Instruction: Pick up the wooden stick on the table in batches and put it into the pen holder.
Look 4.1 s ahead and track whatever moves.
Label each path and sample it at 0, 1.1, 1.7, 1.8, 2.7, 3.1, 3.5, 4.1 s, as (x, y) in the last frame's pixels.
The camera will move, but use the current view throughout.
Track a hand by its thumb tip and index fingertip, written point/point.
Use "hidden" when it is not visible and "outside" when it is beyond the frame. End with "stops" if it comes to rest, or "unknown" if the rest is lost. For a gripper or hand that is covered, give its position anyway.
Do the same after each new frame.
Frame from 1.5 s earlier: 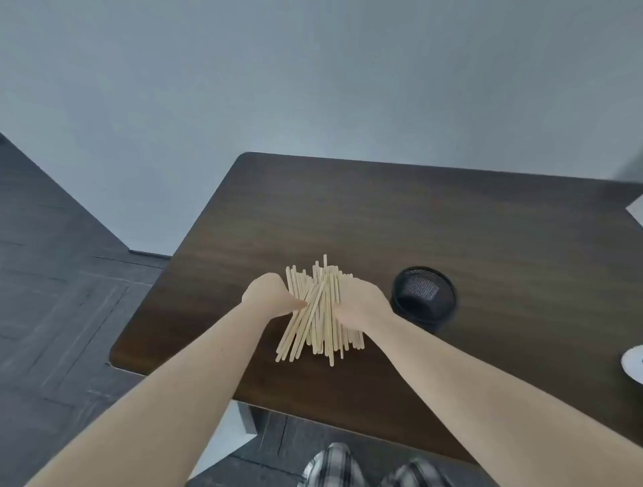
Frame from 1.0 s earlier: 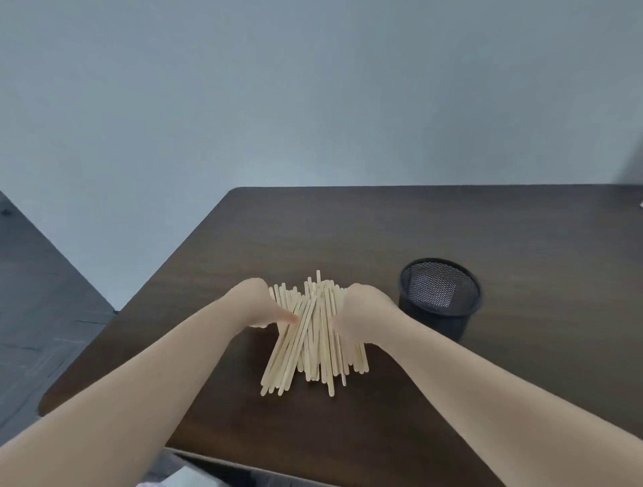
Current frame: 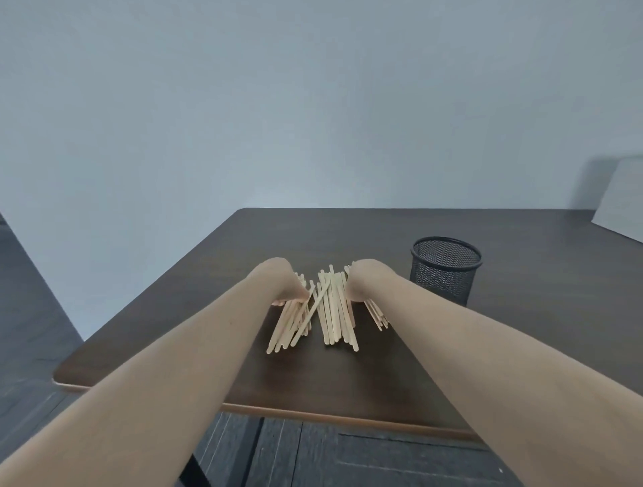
bunch of wooden sticks: (292, 310) (281, 263) (375, 170) (406, 162) (421, 209) (424, 265) hidden hidden
bunch of wooden sticks: (369, 300) (355, 269) (481, 156) (489, 165) (472, 206) (448, 265) hidden hidden
left hand: (295, 295)/(284, 295) (284, 266)/(279, 270) (394, 144)/(376, 164) (423, 139)/(407, 154) (431, 192)/(425, 199) (429, 176)/(428, 193) (346, 209)/(344, 216) (317, 304)/(300, 299)
right hand: (361, 288)/(360, 287) (353, 271)/(352, 269) (454, 125)/(476, 158) (464, 137)/(487, 167) (448, 182)/(462, 202) (452, 176)/(444, 188) (456, 159)/(451, 172) (350, 300)/(365, 301)

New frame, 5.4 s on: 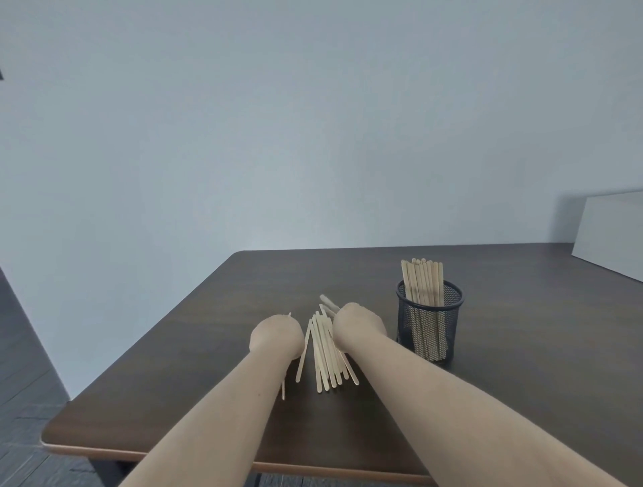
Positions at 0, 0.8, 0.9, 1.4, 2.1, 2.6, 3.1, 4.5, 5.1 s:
thin bunch of wooden sticks: (285, 351) (320, 222) (364, 205) (420, 233) hidden hidden hidden hidden hidden
bunch of wooden sticks: (351, 319) (414, 212) (444, 202) (455, 230) hidden hidden hidden hidden hidden
small bunch of wooden sticks: hidden hidden hidden hidden hidden (313, 352) (311, 353) (295, 345) (296, 324)
small bunch of wooden sticks: hidden hidden hidden hidden hidden (337, 351) (338, 351) (337, 334) (343, 321)
left hand: (279, 337)/(282, 337) (328, 204)/(317, 232) (372, 187)/(361, 214) (427, 213)/(429, 235) (371, 200)/(363, 210) (318, 331)/(294, 325) (323, 337)/(304, 337) (302, 334)/(294, 333) (302, 326)/(300, 329)
right hand: (349, 327)/(350, 320) (402, 184)/(408, 219) (427, 181)/(434, 212) (438, 213)/(432, 234) (436, 211)/(431, 213) (338, 330)/(349, 329) (327, 341)/(335, 327) (329, 334)/(329, 328) (340, 331)/(340, 322)

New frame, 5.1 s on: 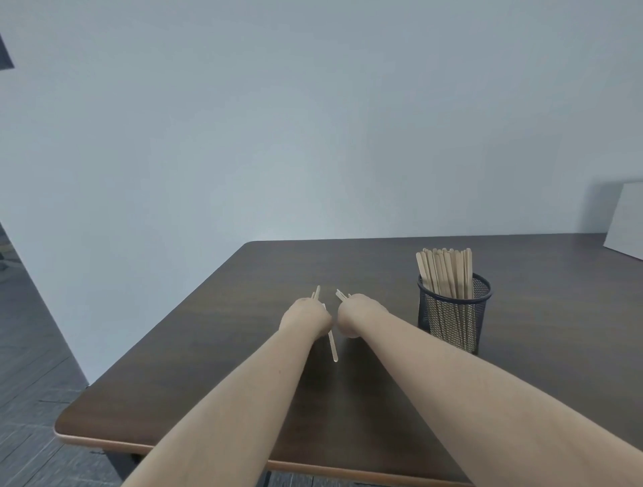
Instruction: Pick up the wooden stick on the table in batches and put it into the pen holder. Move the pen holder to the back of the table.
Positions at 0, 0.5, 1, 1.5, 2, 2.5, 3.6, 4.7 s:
small bunch of wooden sticks: (309, 316) (311, 325) (314, 243) (431, 191) (431, 224) (440, 274) hidden hidden
small bunch of wooden sticks: (359, 313) (360, 314) (404, 201) (495, 202) (477, 223) (470, 266) hidden hidden
left hand: (315, 318)/(313, 321) (316, 324)/(311, 327) (320, 205)/(318, 228) (449, 147)/(435, 184) (446, 189)/(446, 218) (445, 194)/(441, 216) (346, 209)/(351, 218) (365, 234)/(365, 237)
right hand: (355, 324)/(355, 314) (361, 314)/(358, 309) (385, 173)/(394, 210) (469, 174)/(486, 208) (451, 203)/(454, 229) (455, 207)/(457, 225) (412, 252)/(420, 251) (431, 247)/(430, 248)

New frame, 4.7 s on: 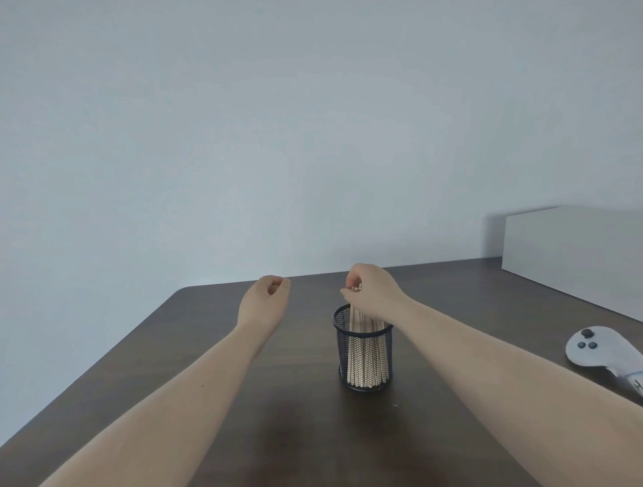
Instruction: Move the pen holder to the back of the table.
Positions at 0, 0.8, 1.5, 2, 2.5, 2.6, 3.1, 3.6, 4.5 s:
black mesh pen holder: (364, 348) (364, 348) (365, 349) (363, 324) (346, 328) (346, 328) (341, 327) (348, 304) (343, 279)
left hand: (283, 278)/(286, 280) (282, 287)/(287, 290) (280, 286)/(287, 291) (282, 290)/(289, 294) (282, 296)/(287, 299) (283, 296)/(288, 300) (276, 303)/(280, 306) (295, 303)/(297, 306) (301, 281)/(302, 285)
right hand: (346, 286)/(347, 286) (345, 261)/(356, 285) (385, 366)/(357, 329) (340, 326)/(375, 310) (371, 328)/(384, 301) (364, 332)/(369, 298) (346, 348)/(332, 326) (330, 318)/(349, 290) (330, 289)/(349, 271)

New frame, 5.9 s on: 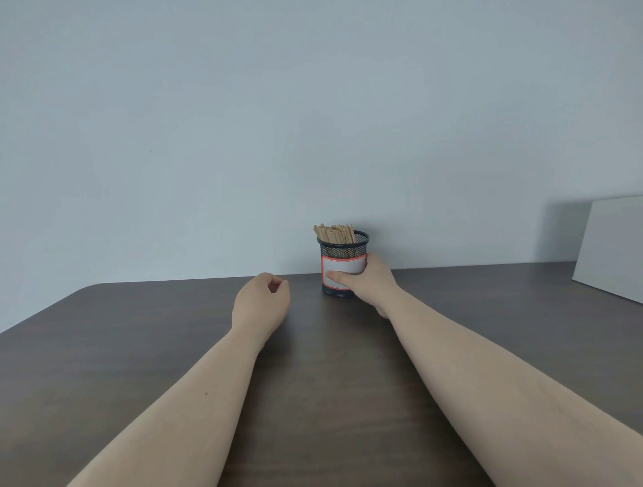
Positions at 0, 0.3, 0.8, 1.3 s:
right hand: (329, 275)/(342, 258) (329, 274)/(344, 259) (330, 273)/(344, 260) (335, 275)/(359, 270)

